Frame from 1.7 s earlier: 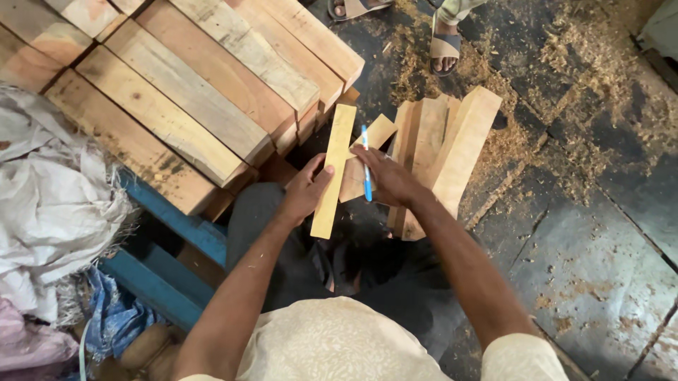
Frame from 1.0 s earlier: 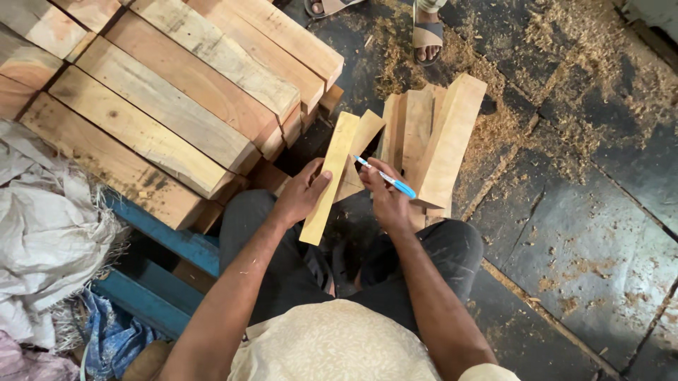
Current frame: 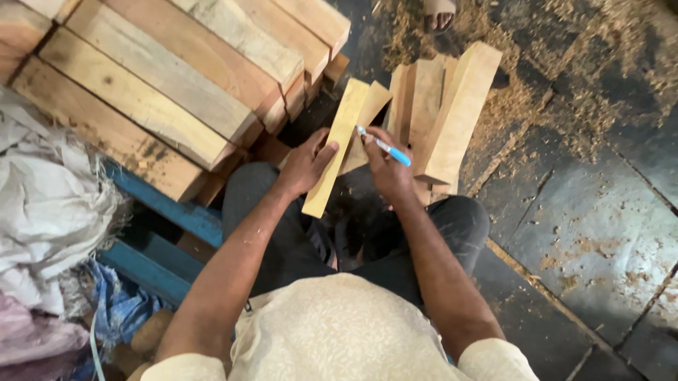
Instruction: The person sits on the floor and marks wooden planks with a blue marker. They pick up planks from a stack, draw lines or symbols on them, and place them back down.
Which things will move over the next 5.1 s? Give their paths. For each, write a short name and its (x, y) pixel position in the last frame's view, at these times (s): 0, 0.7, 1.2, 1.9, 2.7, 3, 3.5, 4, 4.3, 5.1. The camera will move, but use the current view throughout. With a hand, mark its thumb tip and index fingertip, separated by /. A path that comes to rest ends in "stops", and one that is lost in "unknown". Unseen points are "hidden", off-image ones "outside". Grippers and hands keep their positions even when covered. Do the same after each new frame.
narrow yellow wooden guide strip: (336, 148) (334, 148) (336, 149) (222, 138) (214, 166) (257, 145) (311, 143) (333, 147) stops
blue and white marker pen: (383, 146) (380, 146) (368, 188) (295, 216) (339, 146) (360, 148) (372, 152) (403, 161) (393, 147) (377, 142)
wooden block with dark stain: (354, 155) (351, 156) (354, 155) (332, 151) (353, 167) (334, 128) (347, 153) (353, 148) stops
left hand: (335, 144)/(334, 134) (336, 144)/(333, 133) (335, 145)/(332, 135) (213, 136)/(223, 126) (200, 160)/(215, 146) (246, 141)/(260, 132) (307, 139)/(312, 130) (333, 144)/(331, 135) stops
right hand: (367, 142)/(367, 133) (365, 141)/(365, 132) (352, 187)/(348, 186) (301, 219)/(291, 204) (327, 167)/(342, 138) (325, 166)/(362, 131) (323, 171)/(351, 150) (387, 149)/(386, 144) (377, 137)/(374, 128) (364, 137)/(365, 127)

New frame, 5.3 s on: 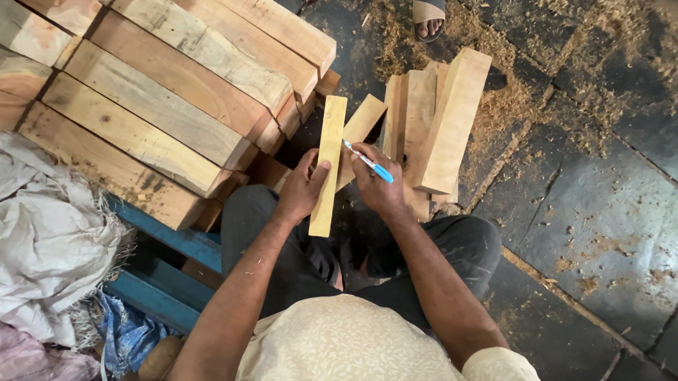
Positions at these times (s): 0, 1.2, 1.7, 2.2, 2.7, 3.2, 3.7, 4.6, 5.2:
narrow yellow wooden guide strip: (328, 166) (328, 168) (302, 170) (282, 175) (313, 167) (313, 169) (312, 170) (312, 166) (312, 165)
blue and white marker pen: (368, 161) (372, 209) (358, 141) (345, 161) (375, 166) (382, 154) (356, 154) (351, 149) (348, 181)
wooden block with dark stain: (345, 169) (348, 171) (333, 170) (318, 170) (338, 167) (334, 165) (331, 168) (330, 166) (330, 160)
left hand: (328, 163)/(325, 152) (328, 167)/(324, 155) (297, 165)/(302, 159) (273, 172)/(281, 164) (308, 163)/(309, 157) (309, 166)/(312, 160) (309, 167)/(313, 162) (310, 165)/(310, 157) (310, 162)/(309, 155)
right hand: (354, 158)/(355, 146) (352, 211)/(350, 207) (341, 161)/(342, 128) (303, 186)/(343, 147) (360, 171)/(363, 156) (365, 150)/(361, 142) (340, 151)/(338, 145) (336, 148)/(334, 141) (334, 183)/(335, 179)

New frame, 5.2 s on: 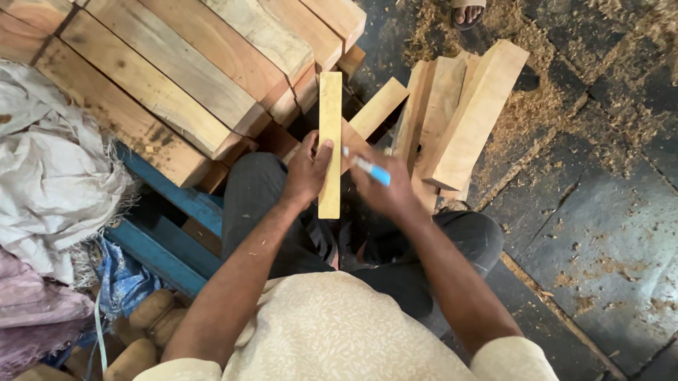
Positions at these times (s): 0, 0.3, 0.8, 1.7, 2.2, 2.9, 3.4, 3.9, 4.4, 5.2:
narrow yellow wooden guide strip: (331, 145) (333, 146) (278, 140) (180, 171) (211, 173) (194, 184) (196, 187) (185, 188) (223, 176) (287, 160)
blue and white marker pen: (367, 166) (374, 171) (359, 165) (359, 114) (360, 81) (316, 55) (369, 65) (421, 135) (403, 173) (363, 151)
wooden block with dark stain: (352, 142) (354, 148) (332, 153) (374, 112) (364, 109) (384, 86) stops
pale greyish wooden block: (252, 25) (252, 25) (252, 25) (252, 25) (252, 25) (240, 5) (302, 76) (383, 153) (366, 201) (338, 172)
left hand: (329, 142)/(329, 134) (331, 144)/(331, 139) (271, 139)/(281, 139) (171, 173)/(187, 165) (199, 171)/(213, 163) (182, 185)/(197, 172) (183, 197)/(203, 177) (171, 198)/(192, 186) (211, 184)/(229, 167) (277, 160)/(286, 146)
right hand: (352, 166)/(353, 163) (356, 175)/(360, 175) (352, 159)/(344, 158) (370, 133)/(350, 116) (365, 109)/(358, 84) (295, 82)/(316, 37) (341, 76)/(373, 25) (385, 157)/(430, 122) (374, 183)/(415, 164) (337, 169)/(368, 132)

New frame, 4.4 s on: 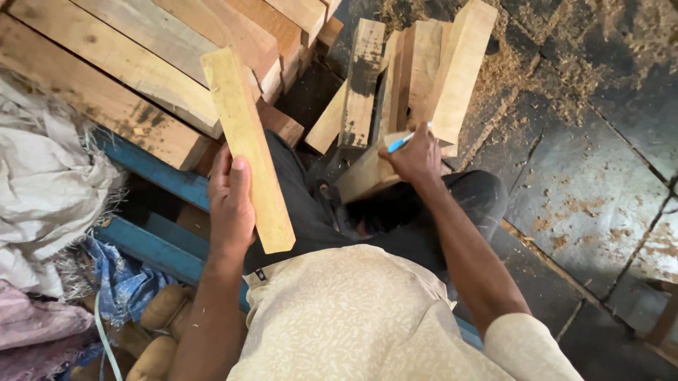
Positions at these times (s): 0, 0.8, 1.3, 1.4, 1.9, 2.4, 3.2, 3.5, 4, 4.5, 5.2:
narrow yellow wooden guide strip: (248, 150) (304, 131) (340, 112) (353, 114) (354, 113) (358, 111) (358, 111) (358, 111) (355, 114) (353, 115) (306, 129)
blue and white marker pen: (409, 138) (372, 118) (388, 125) (389, 125) (402, 121) (410, 107) (404, 108) (404, 108) (400, 117) (400, 93) (395, 113)
pale greyish wooden block: (377, 169) (350, 142) (361, 123) (367, 119) (374, 118) (377, 116) (377, 116) (376, 118) (372, 123) (372, 122) (361, 123)
left hand: (240, 158)/(250, 142) (297, 130)/(299, 118) (339, 106)/(340, 103) (351, 109)/(348, 107) (357, 107)/(349, 101) (362, 104)/(355, 100) (363, 103)/(357, 97) (363, 104)/(356, 99) (359, 109)/(350, 103) (357, 109)/(349, 102) (299, 125)/(305, 121)
right hand: (382, 151)/(418, 127) (348, 139)/(375, 98) (369, 129)/(380, 111) (371, 128)/(382, 110) (391, 113)/(391, 104) (398, 99)/(391, 95) (389, 101)/(388, 94) (390, 102)/(389, 94) (385, 112)/(383, 105) (385, 96)/(383, 103) (366, 115)/(385, 105)

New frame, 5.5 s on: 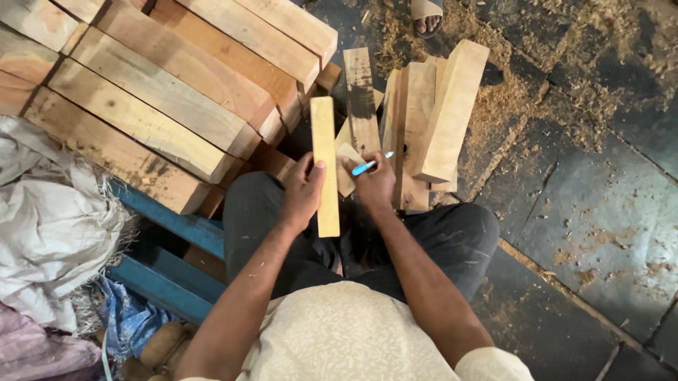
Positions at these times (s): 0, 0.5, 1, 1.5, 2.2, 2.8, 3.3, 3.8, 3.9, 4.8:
narrow yellow wooden guide strip: (325, 166) (337, 167) (340, 165) (338, 166) (338, 164) (267, 144) (217, 190) (240, 161) (253, 163) (335, 152)
blue and white marker pen: (372, 164) (405, 159) (388, 162) (382, 160) (379, 161) (323, 235) (315, 156) (368, 145) (370, 161) (401, 157)
pale greyish wooden block: (349, 169) (357, 167) (359, 168) (357, 169) (356, 170) (343, 168) (364, 170) (345, 153) (350, 152) (357, 150)
left hand: (323, 162)/(328, 161) (335, 164)/(336, 156) (339, 161)/(339, 153) (338, 161)/(339, 155) (338, 161)/(338, 155) (257, 145)/(265, 137) (203, 187)/(214, 171) (229, 158)/(245, 151) (243, 159)/(258, 152) (335, 148)/(333, 139)
right hand: (345, 160)/(364, 160) (402, 149)/(388, 145) (379, 154)/(373, 147) (370, 155)/(366, 148) (366, 155)/(362, 147) (319, 243)/(320, 236) (323, 180)/(319, 162) (333, 172)/(371, 135) (332, 176)/(372, 146) (390, 153)/(396, 145)

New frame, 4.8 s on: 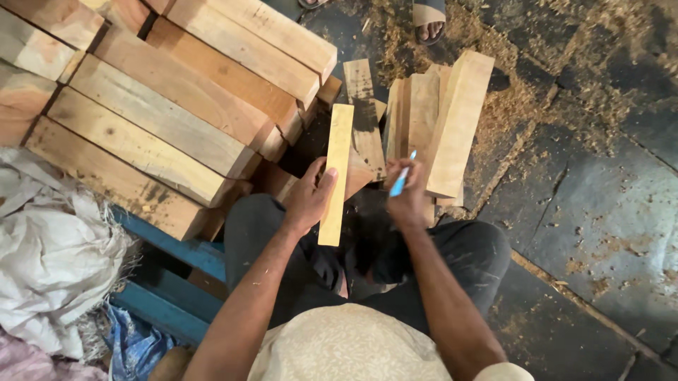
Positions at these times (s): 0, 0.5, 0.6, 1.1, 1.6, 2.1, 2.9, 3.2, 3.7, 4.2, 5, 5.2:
narrow yellow wooden guide strip: (336, 175) (336, 174) (337, 171) (336, 173) (337, 172) (336, 172) (291, 175) (284, 185) (337, 163) (349, 160) stops
blue and white marker pen: (403, 175) (389, 168) (385, 164) (381, 165) (380, 164) (369, 227) (349, 164) (357, 153) (385, 164) (413, 154) (400, 157) (398, 156)
pale greyish wooden block: (358, 173) (357, 175) (357, 173) (356, 176) (355, 176) (357, 175) (334, 179) (332, 170) (362, 161) (374, 160) (369, 164) (369, 163)
left hand: (335, 172)/(333, 161) (335, 169)/(336, 160) (336, 170)/(337, 161) (336, 170)/(334, 160) (337, 170)/(333, 159) (335, 170)/(331, 159) (287, 173)/(295, 169) (275, 183)/(283, 175) (334, 158)/(338, 152) (350, 155)/(351, 149) stops
right hand: (392, 172)/(397, 163) (374, 160)/(371, 152) (371, 159)/(369, 152) (367, 161)/(366, 149) (367, 161)/(366, 149) (351, 231)/(349, 227) (348, 185)/(335, 151) (318, 184)/(352, 144) (358, 174)/(377, 153) (404, 147)/(396, 139) (388, 152)/(385, 144) (386, 151)/(383, 143)

